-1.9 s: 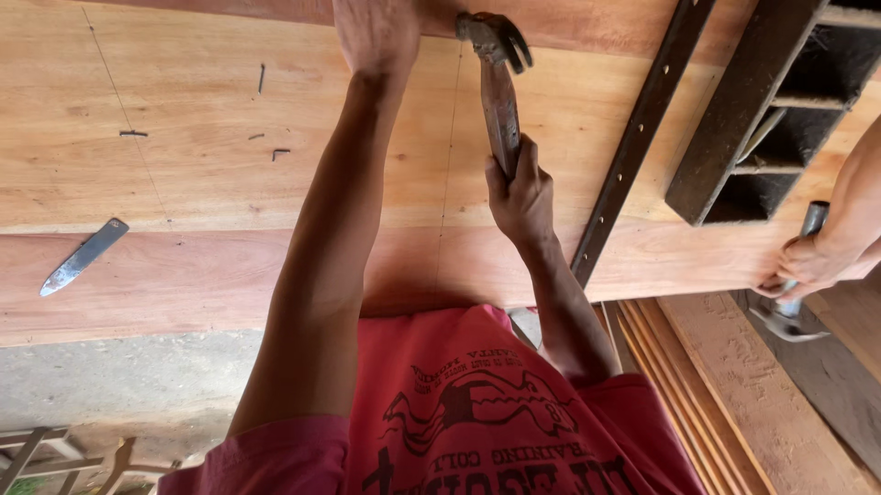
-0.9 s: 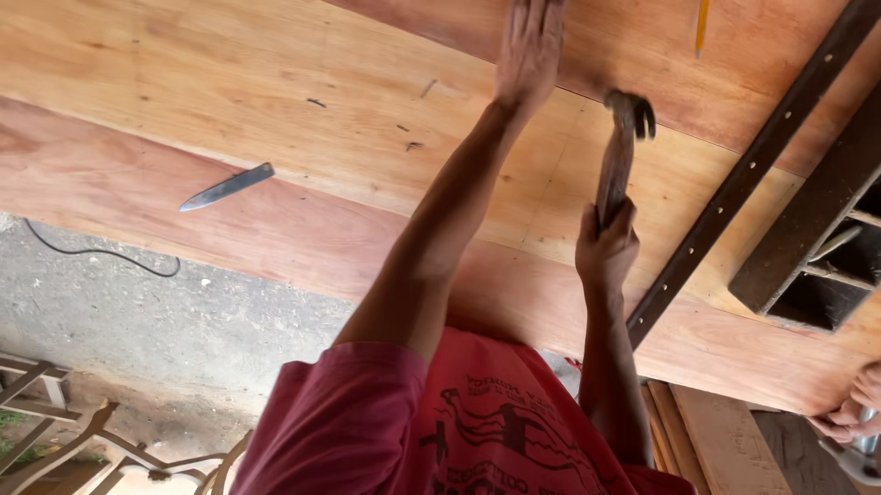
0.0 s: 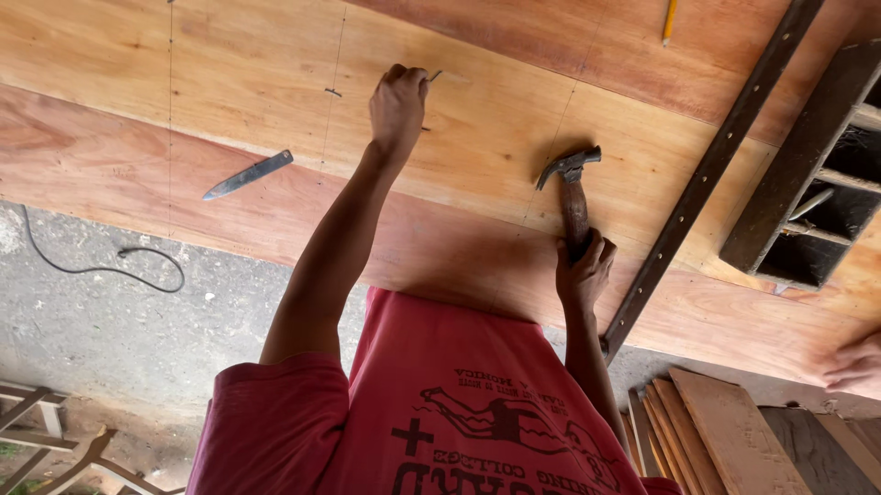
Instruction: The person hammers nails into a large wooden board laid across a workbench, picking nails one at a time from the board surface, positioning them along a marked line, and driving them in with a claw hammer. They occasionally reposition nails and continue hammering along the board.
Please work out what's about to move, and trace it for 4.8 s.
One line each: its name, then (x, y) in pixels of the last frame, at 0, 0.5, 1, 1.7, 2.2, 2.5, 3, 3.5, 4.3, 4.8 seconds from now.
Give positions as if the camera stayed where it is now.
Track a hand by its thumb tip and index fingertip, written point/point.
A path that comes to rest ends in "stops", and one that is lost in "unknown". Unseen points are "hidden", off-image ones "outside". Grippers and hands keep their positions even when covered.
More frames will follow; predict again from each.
claw hammer: (573, 203) (563, 209) (591, 205) (656, 60) (669, 42) (645, 55) (672, 44) (707, 28) (666, 65) (669, 67)
small dark nail: (434, 76) hidden hidden outside outside outside outside outside (606, 8) hidden
left hand: (422, 84)/(419, 81) (477, 54)/(472, 51) outside outside (603, 2)/outside (606, 1)/outside outside unknown
right hand: (558, 242)/(592, 228) (555, 246)/(586, 230) (580, 246)/(587, 244) (634, 113)/(634, 116) (643, 99)/(645, 108) (629, 106)/(636, 110) (645, 103)/(654, 107) (670, 82)/(673, 100) (647, 112)/(637, 134) (649, 114)/(639, 131)

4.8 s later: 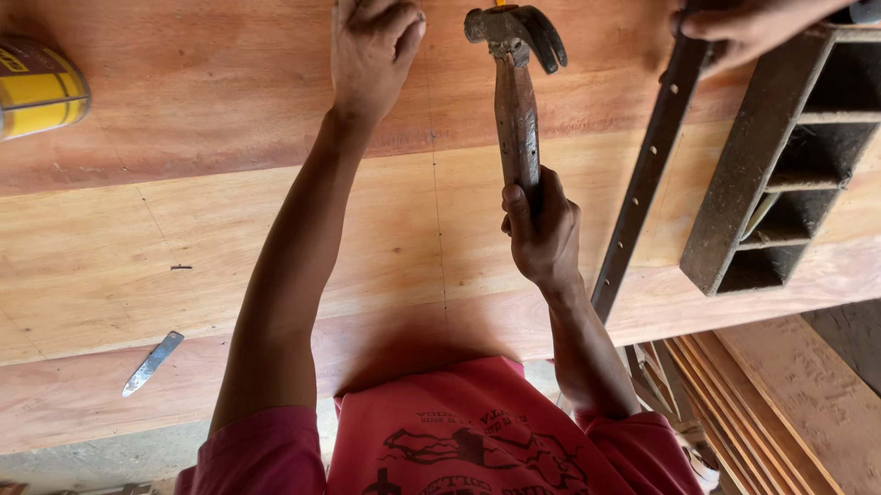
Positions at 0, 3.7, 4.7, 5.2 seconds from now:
claw hammer: (516, 110) (529, 71) (558, 9) (520, 27)
right hand: (509, 180)/(513, 183) (544, 117)/(516, 131) (566, 54)/(572, 64) (546, 63)/(554, 66)

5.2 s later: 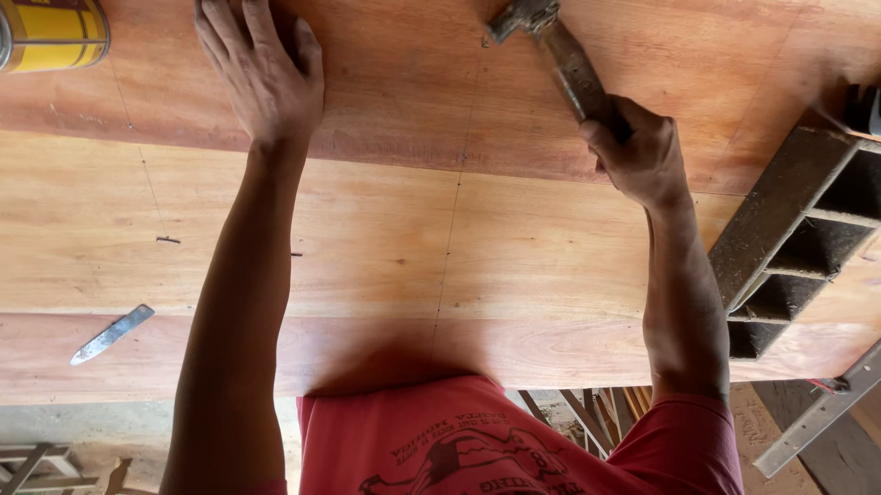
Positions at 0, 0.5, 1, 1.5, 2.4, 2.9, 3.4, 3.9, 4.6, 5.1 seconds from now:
claw hammer: (574, 71) (570, 74) (607, 50) (593, 68) (583, 105) (538, 121) (592, 130) (618, 135) (556, 299) (508, 264)
left hand: (291, 31)/outside (288, 35)/outside (293, 29)/outside (294, 33)/outside (295, 24)/outside (296, 24)/outside (301, 25)/outside (307, 13)/outside (301, 14)/outside (653, 307)/(665, 306)
right hand: (593, 113)/(596, 116) (583, 122)/(585, 124) (604, 104)/(637, 50) (590, 116)/(610, 66) (539, 172)/(559, 166) (531, 182)/(555, 178) (537, 185)/(567, 177) (565, 203)/(575, 201) (541, 326)/(574, 324) (505, 318)/(525, 305)

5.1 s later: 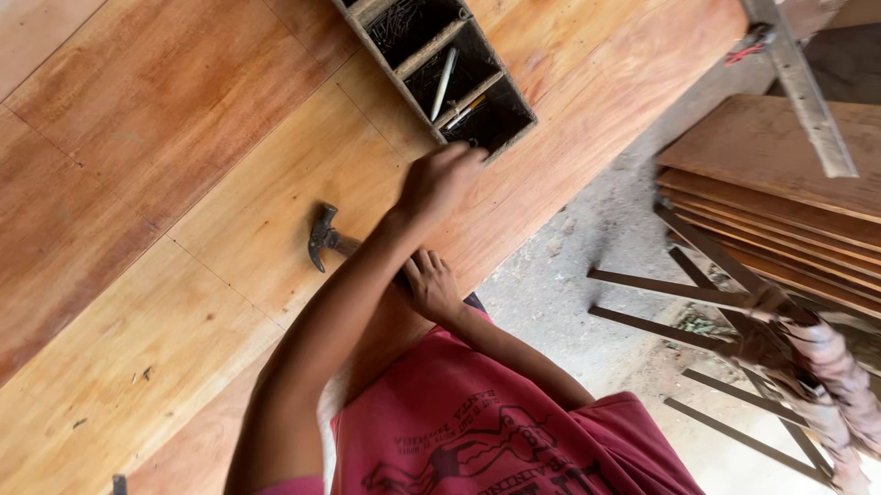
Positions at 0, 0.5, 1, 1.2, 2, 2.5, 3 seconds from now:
claw hammer: (350, 247) (324, 256) (324, 252) (328, 252) (368, 265) (364, 243) (397, 219)
small dark nail: hidden hidden hidden (467, 86) (366, 181) (246, 209) (108, 241)
left hand: (458, 167)/(464, 157) (457, 132)/(450, 142) (460, 125)/(456, 125) (468, 114)/(463, 113) (361, 173)/(360, 176) (385, 177)/(381, 165) (115, 230)/(98, 228)
right hand: (399, 284)/(403, 261) (390, 294)/(382, 274) (382, 289)/(379, 265) (383, 289)/(381, 264) (388, 293)/(388, 255) (416, 265)/(408, 249) (421, 254)/(426, 248)

